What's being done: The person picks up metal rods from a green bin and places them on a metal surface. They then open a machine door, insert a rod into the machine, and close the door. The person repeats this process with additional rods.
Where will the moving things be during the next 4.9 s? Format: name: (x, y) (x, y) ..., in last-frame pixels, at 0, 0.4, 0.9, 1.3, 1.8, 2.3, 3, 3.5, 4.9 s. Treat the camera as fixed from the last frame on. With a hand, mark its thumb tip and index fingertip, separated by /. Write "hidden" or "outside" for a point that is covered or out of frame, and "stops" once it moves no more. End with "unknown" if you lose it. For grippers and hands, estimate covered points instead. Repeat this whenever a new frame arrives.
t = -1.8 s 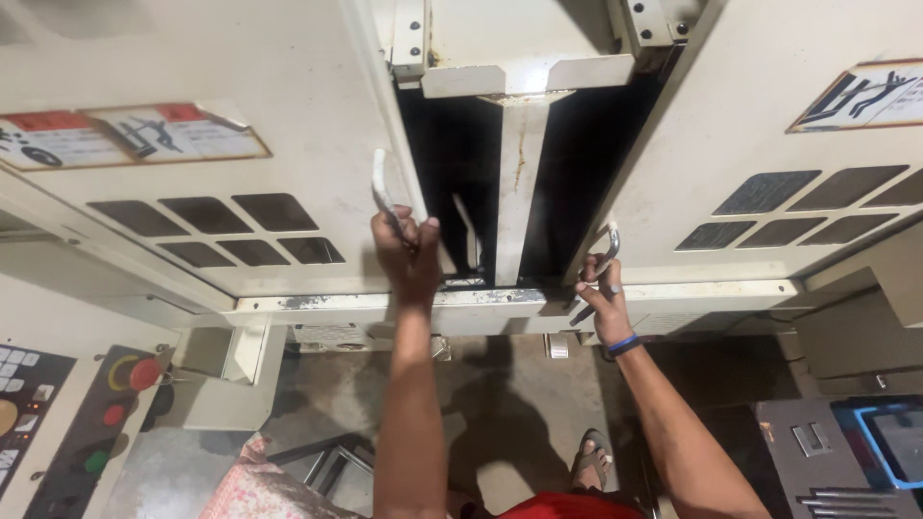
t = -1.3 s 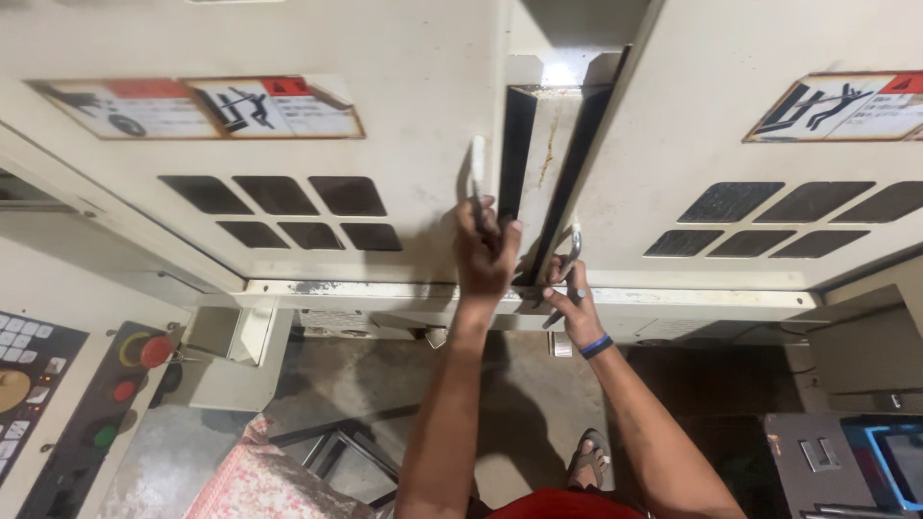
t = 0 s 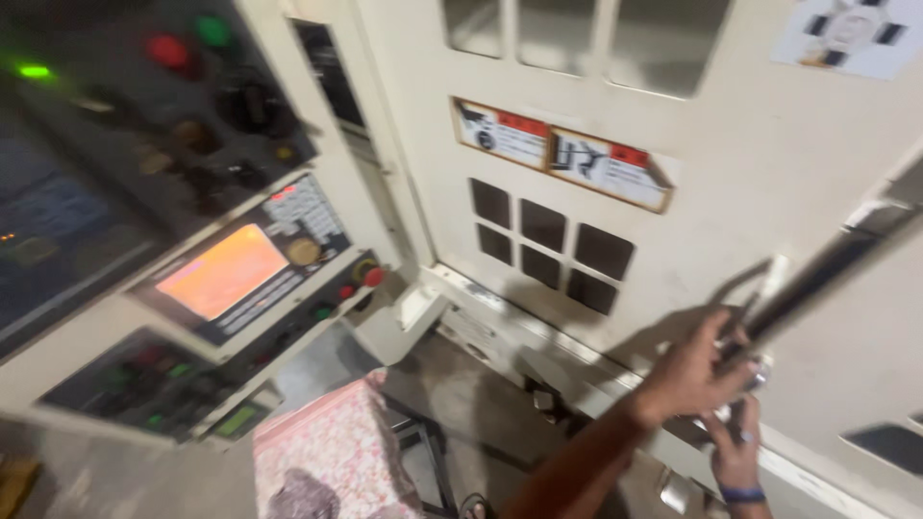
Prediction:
cream sliding machine door with chrome handle: (873, 375) (810, 366) (810, 375) (798, 380) outside outside outside outside outside
shiny metal rod: hidden hidden hidden (701, 426) (714, 437) (713, 443) (718, 442) (719, 444) (760, 455)
left hand: (757, 368)/(739, 339) (754, 360)/(728, 306) (761, 357)/(729, 305) (754, 342)/(736, 314) (768, 343)/(758, 323) (772, 349)/(757, 330) (776, 349)/(761, 326) (776, 350)/(763, 321) (765, 346)/(757, 314)
right hand: (708, 416)/(715, 400) (708, 403)/(726, 380) (714, 397)/(733, 382) (707, 398)/(725, 381) (714, 410)/(731, 388) (714, 414)/(734, 387) (719, 415)/(738, 385) (719, 414)/(737, 386) (756, 427)/(782, 401)

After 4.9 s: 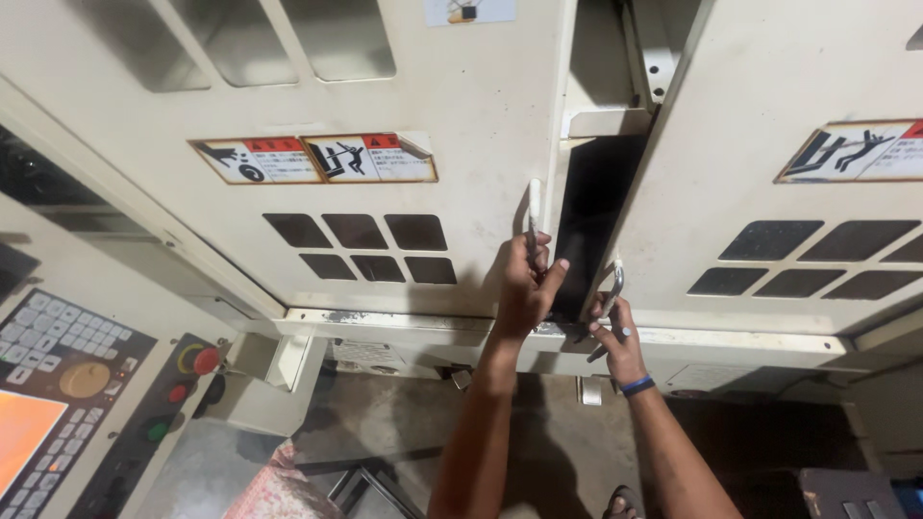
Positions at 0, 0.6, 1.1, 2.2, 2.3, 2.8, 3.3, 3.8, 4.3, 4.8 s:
cream sliding machine door with two warning labels: (368, 198) (370, 201) (378, 199) (389, 201) (390, 200) (369, 200) (290, 198) (229, 199) (232, 201) (238, 200)
cream sliding machine door with chrome handle: (786, 199) (812, 198) (798, 199) (818, 210) (819, 210) (855, 211) (897, 232) (871, 278) (831, 307) hidden
shiny metal rod: (603, 347) (618, 348) (623, 348) (629, 351) (630, 351) (668, 344) (736, 346) (828, 348) (681, 355) (554, 361)
left hand: (565, 265)/(549, 241) (566, 265)/(550, 242) (574, 267)/(557, 241) (574, 271)/(557, 242) (574, 270)/(558, 243) (541, 264)/(527, 246) (444, 248)/(423, 233) (350, 242)/(324, 236) (331, 242)/(318, 245) (328, 250)/(316, 255)
right hand: (592, 328)/(600, 297) (611, 325)/(623, 295) (619, 325)/(629, 297) (622, 329)/(631, 298) (624, 328)/(633, 298) (658, 320)/(658, 304) (735, 318)/(747, 302) (815, 320)/(839, 304) (785, 361)/(785, 359) (545, 369)/(542, 363)

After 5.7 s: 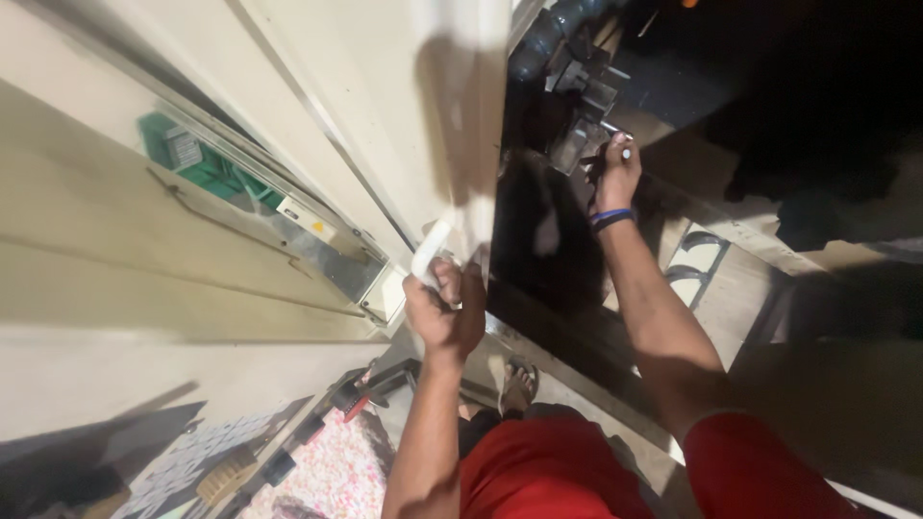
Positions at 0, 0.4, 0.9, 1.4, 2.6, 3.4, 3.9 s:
cream sliding machine door with two warning labels: (404, 101) (408, 115) (386, 109) (394, 110) (466, 105) (391, 146) (431, 147)
shiny metal rod: (613, 136) (663, 167) (673, 177) (645, 178) (616, 130) stops
shiny metal rod: (532, 138) (532, 138) (532, 138) (653, 150) (650, 162) (650, 174) (649, 230)
left hand: (469, 267)/(445, 269) (466, 271)/(439, 272) (467, 272)/(441, 271) (471, 277)/(442, 274) (485, 245)/(456, 233) (456, 261)/(425, 250) (478, 240)/(444, 231)
right hand: (622, 134)/(610, 140) (713, 163)/(686, 166) (719, 160)/(687, 163) (688, 154)/(653, 154) (619, 157)/(635, 132) (620, 145)/(631, 152) (620, 214)/(615, 224)

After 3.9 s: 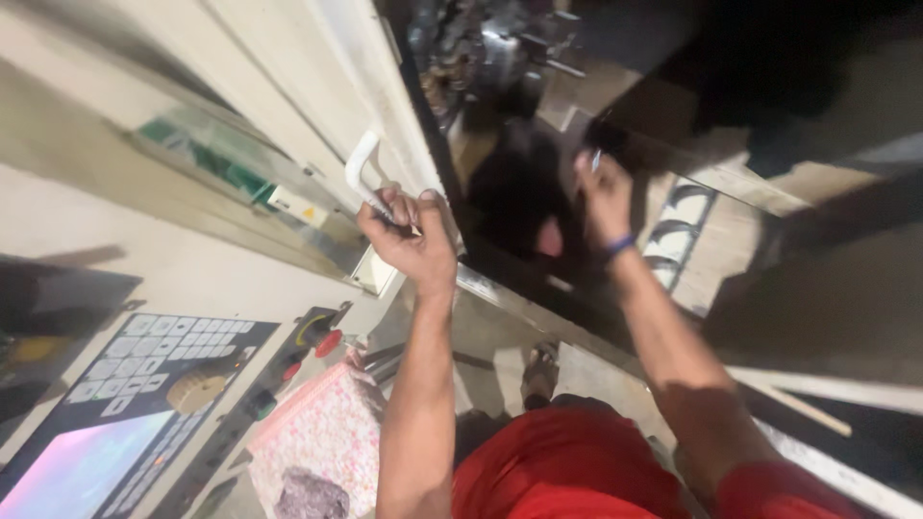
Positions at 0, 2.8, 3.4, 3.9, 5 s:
cream sliding machine door with two warning labels: (325, 79) hidden (756, 359) hidden hidden
cream sliding machine door with chrome handle: hidden (910, 263) outside outside outside
left hand: (427, 197)/(391, 191) (743, 362)/(704, 338) outside outside (800, 196)/(808, 194)
right hand: (582, 163)/(580, 174) outside outside outside outside

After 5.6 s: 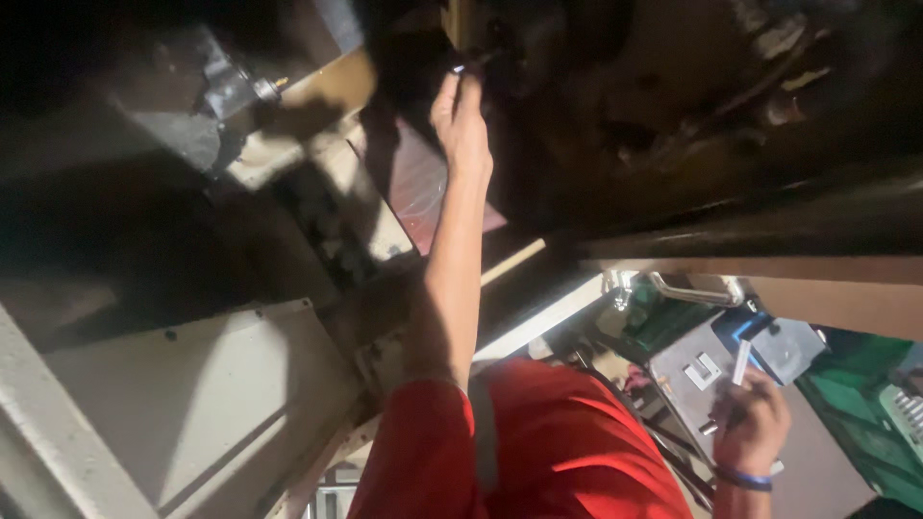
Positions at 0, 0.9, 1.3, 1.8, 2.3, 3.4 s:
shiny metal rod: (738, 372) (538, 266) (433, 92) (446, 47) (461, 32) hidden
shiny metal rod: (466, 66) (489, 255) (391, 159) (421, 105) (437, 80) (356, 11)
left hand: (473, 71)/(472, 62) (535, 255)/(525, 228) (390, 110)/(375, 100) (431, 55)/(410, 62) (465, 38)/(456, 41) outside
right hand: (744, 394)/(736, 376) (547, 293)/(560, 267) (732, 272)/(760, 261) (716, 272)/(728, 261) (710, 281)/(721, 272) (621, 219)/(659, 228)

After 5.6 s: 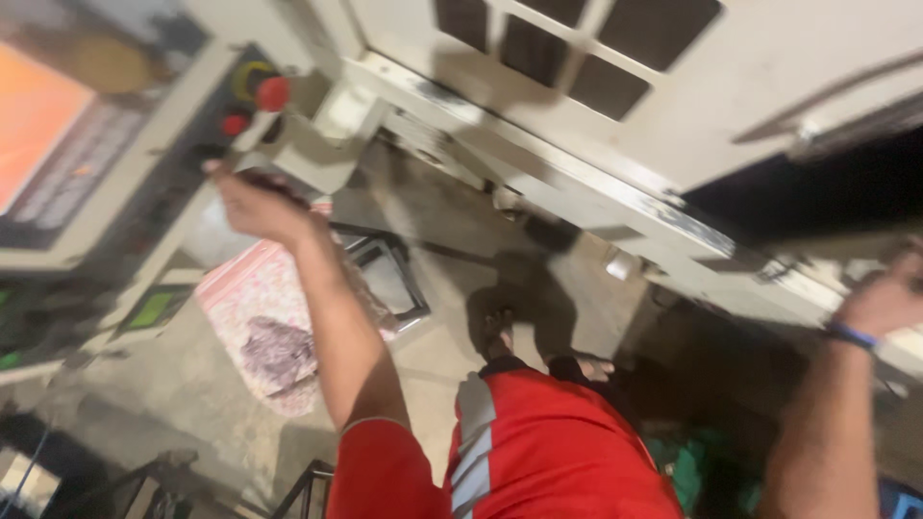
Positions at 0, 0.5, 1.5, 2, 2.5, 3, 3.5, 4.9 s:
shiny metal rod: hidden (437, 277) (534, 323) (577, 343) (744, 509) outside outside outside
left hand: (208, 165)/(257, 180) (450, 266)/(449, 283) (609, 359)/(611, 350) (586, 355)/(586, 337) outside/(780, 492) outside outside outside

